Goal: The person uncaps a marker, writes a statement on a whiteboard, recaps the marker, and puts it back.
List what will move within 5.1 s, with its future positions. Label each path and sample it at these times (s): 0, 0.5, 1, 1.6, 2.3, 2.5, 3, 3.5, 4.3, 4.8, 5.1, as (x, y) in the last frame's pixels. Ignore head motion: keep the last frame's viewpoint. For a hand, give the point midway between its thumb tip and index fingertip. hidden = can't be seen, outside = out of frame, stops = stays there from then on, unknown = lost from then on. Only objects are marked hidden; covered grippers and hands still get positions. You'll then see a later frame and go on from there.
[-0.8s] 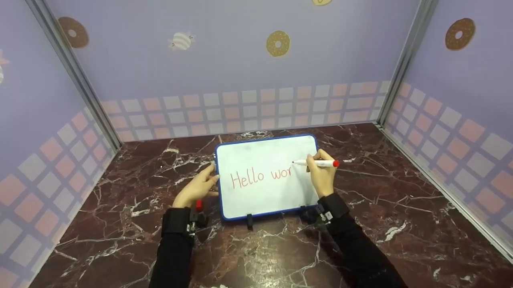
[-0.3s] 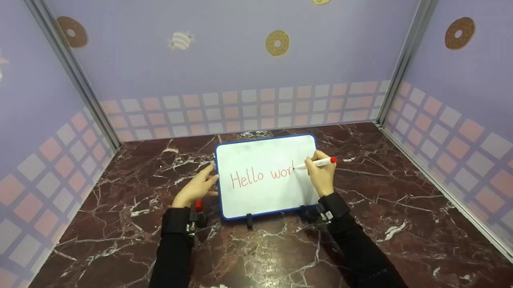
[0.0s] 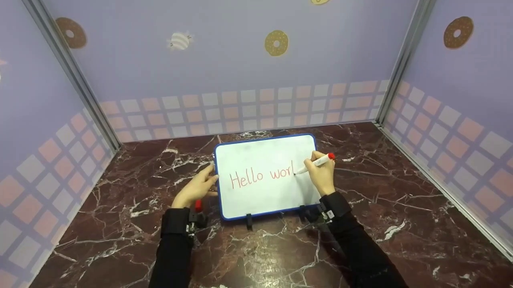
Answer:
white marker with red end: (315, 164) (323, 161) (321, 162) (323, 161) (323, 160) (323, 161) (323, 162) (329, 158) stops
right hand: (308, 161) (316, 157) (313, 159) (316, 158) (314, 155) (315, 157) (318, 158) (322, 153) stops

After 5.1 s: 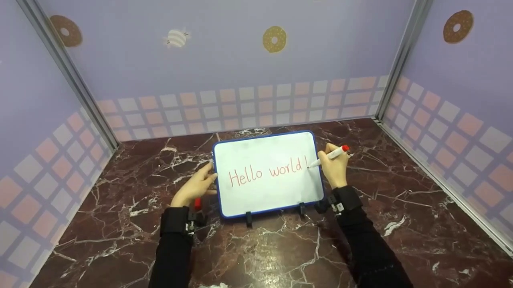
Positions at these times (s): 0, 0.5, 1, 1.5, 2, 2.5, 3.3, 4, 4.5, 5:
white marker with red end: (329, 157) (333, 154) (348, 149) (362, 152) (358, 154) (347, 154) (309, 162) (301, 167) (298, 168) (297, 167)
red marker cap: (197, 203) (197, 203) (197, 203) (197, 203) (199, 196) (201, 156) (262, 174) (274, 179) (274, 178) (272, 175)
left hand: (213, 165) (215, 167) (214, 165) (197, 189) (195, 189) (199, 152) (259, 171) (269, 176) (273, 174) (271, 172)
right hand: (323, 153) (327, 150) (342, 144) (354, 146) (351, 149) (340, 149) (302, 159) (292, 164) (289, 165) (285, 162)

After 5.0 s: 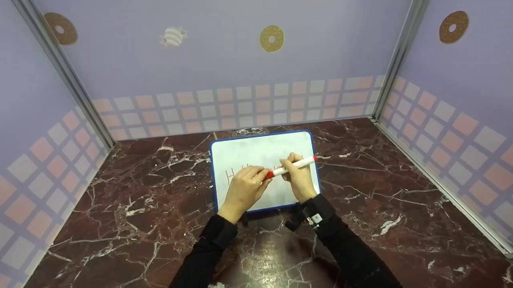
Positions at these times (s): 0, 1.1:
white marker with red end: (293, 166) (280, 162)
red marker cap: (269, 174) (255, 167)
left hand: (267, 171) (254, 163)

